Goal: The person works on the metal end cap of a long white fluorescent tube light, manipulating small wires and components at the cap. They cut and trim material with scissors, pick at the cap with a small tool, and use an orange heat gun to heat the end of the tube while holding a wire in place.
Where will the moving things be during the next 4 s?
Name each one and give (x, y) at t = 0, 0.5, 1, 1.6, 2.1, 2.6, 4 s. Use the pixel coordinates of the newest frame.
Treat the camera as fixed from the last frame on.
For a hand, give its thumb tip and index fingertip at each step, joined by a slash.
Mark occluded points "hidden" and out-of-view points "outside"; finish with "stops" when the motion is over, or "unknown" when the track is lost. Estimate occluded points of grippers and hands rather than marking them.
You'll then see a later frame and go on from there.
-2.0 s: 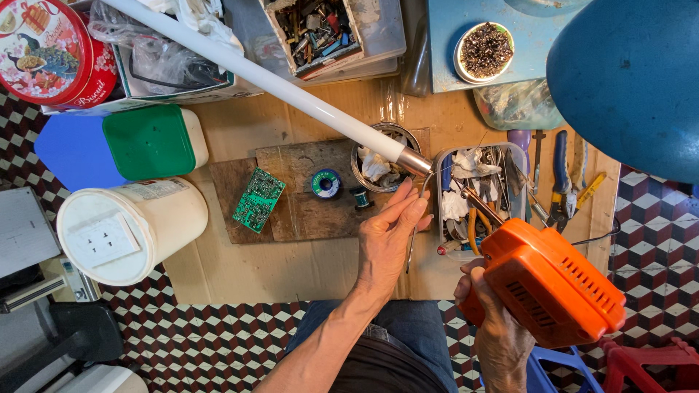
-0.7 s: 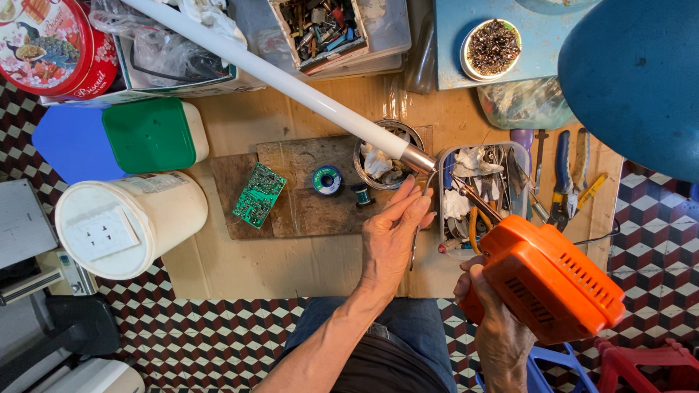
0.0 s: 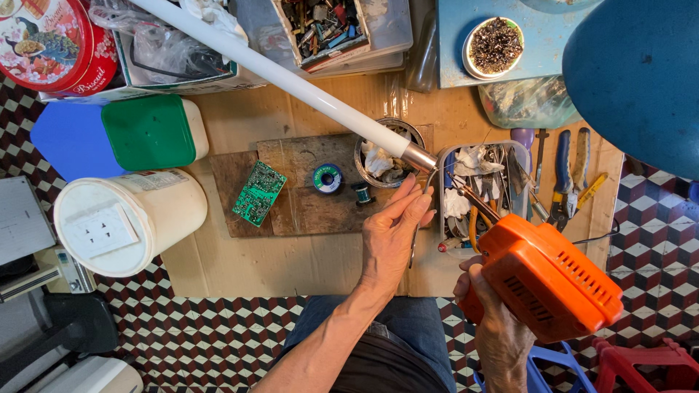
orange soldering gun: (542, 277) (537, 272) (547, 267) (550, 267) (545, 280) (546, 264) (534, 254)
right hand: (476, 270)/(475, 265) (474, 269)/(474, 269) (478, 267)/(481, 269) (487, 269)/(488, 273) (485, 275)/(484, 282) (496, 269)/(504, 261) (485, 283)/(475, 256)

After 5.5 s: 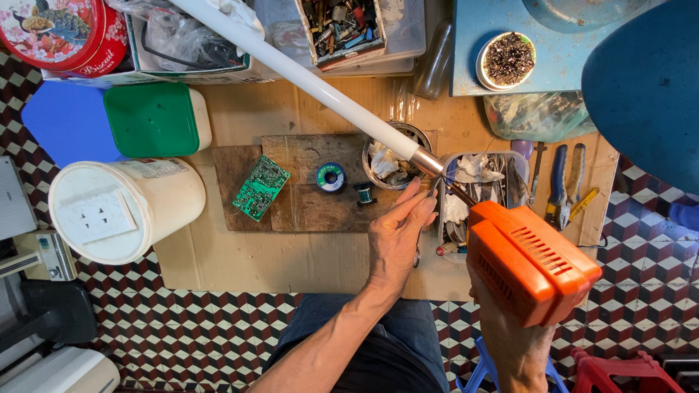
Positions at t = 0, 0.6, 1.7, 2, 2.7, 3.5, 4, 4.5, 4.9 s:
orange soldering gun: (529, 262) (528, 262) (529, 261) (530, 262) (557, 262) (549, 258) stops
right hand: (481, 284)/(475, 257) (479, 287)/(474, 258) (480, 282)/(475, 256) (480, 284)/(474, 259) (499, 261)/(510, 250) (507, 257)/(500, 242) stops

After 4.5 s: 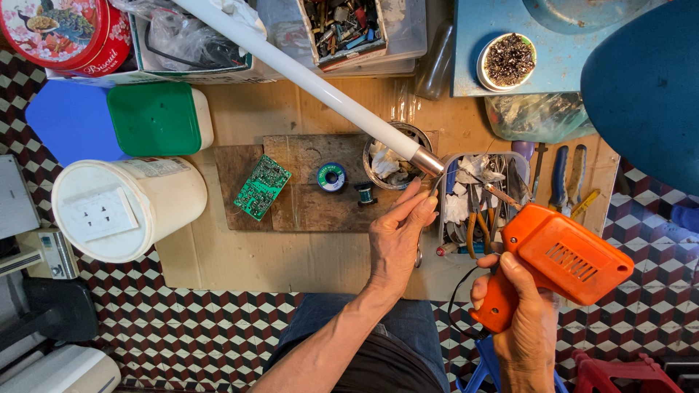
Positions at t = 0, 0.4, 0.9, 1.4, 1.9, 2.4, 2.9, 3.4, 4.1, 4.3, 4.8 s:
orange soldering gun: (550, 259) (551, 258) (551, 259) (555, 260) (555, 259) (556, 257) (548, 249) (523, 230) (552, 248) (512, 247) (490, 231)
right hand: (510, 258)/(504, 241) (510, 258)/(503, 244) (512, 258)/(504, 244) (517, 257)/(507, 248) (517, 256)/(508, 247) (519, 254)/(505, 243) (521, 245)/(499, 241) (509, 228)/(481, 226) (543, 248)/(508, 244) (497, 256)/(478, 261) (486, 253)/(509, 260)

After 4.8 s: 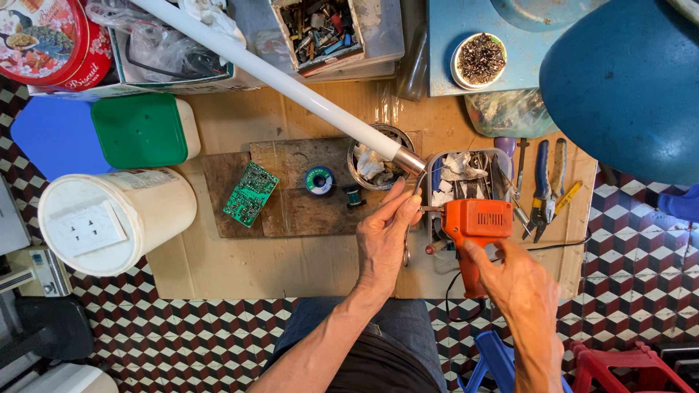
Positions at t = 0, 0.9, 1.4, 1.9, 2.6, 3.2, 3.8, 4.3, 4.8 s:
orange soldering gun: (475, 226) (501, 221) stops
scissor-handled metal forceps: (411, 221) (410, 220) (411, 221) (409, 221) (408, 222) (412, 222) (441, 242) (470, 232) (473, 240)
left hand: (414, 203)/(415, 190) (413, 204)/(416, 190) (414, 203)/(416, 189) (411, 204)/(414, 190) (410, 203)/(416, 190) (413, 206)/(411, 193) (451, 231)/(452, 212) (480, 217)/(480, 197) (481, 208)/(490, 193)
right hand: (473, 247)/(495, 254) (496, 205)/(459, 187) (497, 206)/(460, 187) (489, 206)/(451, 195) (496, 216)/(462, 204) (495, 219)/(462, 208) (485, 222)/(468, 208) (495, 208)/(489, 196) (507, 194)/(503, 186)

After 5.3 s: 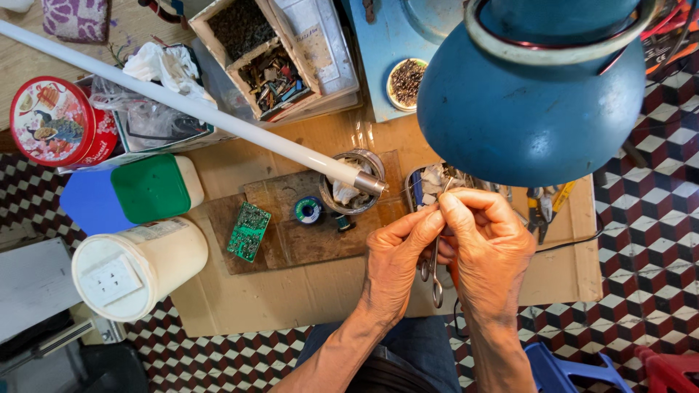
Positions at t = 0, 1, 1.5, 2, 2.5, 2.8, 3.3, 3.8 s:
orange soldering gun: (439, 231) (439, 231) (460, 241) (464, 248) stops
long white tube light: (194, 108) (194, 108) (194, 108) (194, 108) (194, 108) (194, 108) (194, 108) (259, 149)
scissor-handled metal forceps: (436, 251) (299, 215) (323, 216) (358, 264) (382, 231) (386, 229) (372, 243) (372, 243)
left hand: (435, 219)/(448, 206) (329, 205)/(329, 203) (347, 215)/(341, 193) (364, 270)/(367, 250) (377, 243)/(378, 228) (376, 240)/(381, 223) (345, 222)/(351, 192) (362, 194)/(374, 175)
right hand: (452, 201)/(448, 198) (430, 242)/(429, 232) (444, 263)/(445, 267) (474, 284)/(482, 276) (534, 286)/(534, 283) (536, 238)/(538, 234) (536, 189)/(530, 186) (522, 205)/(518, 201)

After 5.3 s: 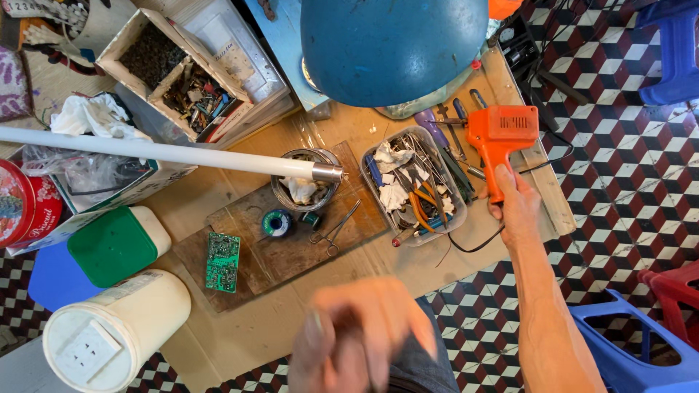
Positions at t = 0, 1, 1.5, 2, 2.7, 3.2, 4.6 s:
orange soldering gun: (500, 136) (483, 131) (453, 138) stops
long white tube light: (173, 154) (173, 154) (173, 154) (108, 143) (115, 123) (110, 169) (125, 165)
left hand: (398, 348)/(417, 329) (411, 358)/(432, 341) (293, 193)/(274, 161) (323, 179)/(318, 155) (332, 176)/(322, 155) (336, 176)/(338, 156) (339, 179)/(338, 161)
right hand: (502, 167)/(489, 169) (459, 177)/(480, 154) (427, 212)/(431, 201) (433, 204)/(440, 192) (353, 190)/(355, 172) (347, 203)/(357, 176) (349, 206)/(361, 180)

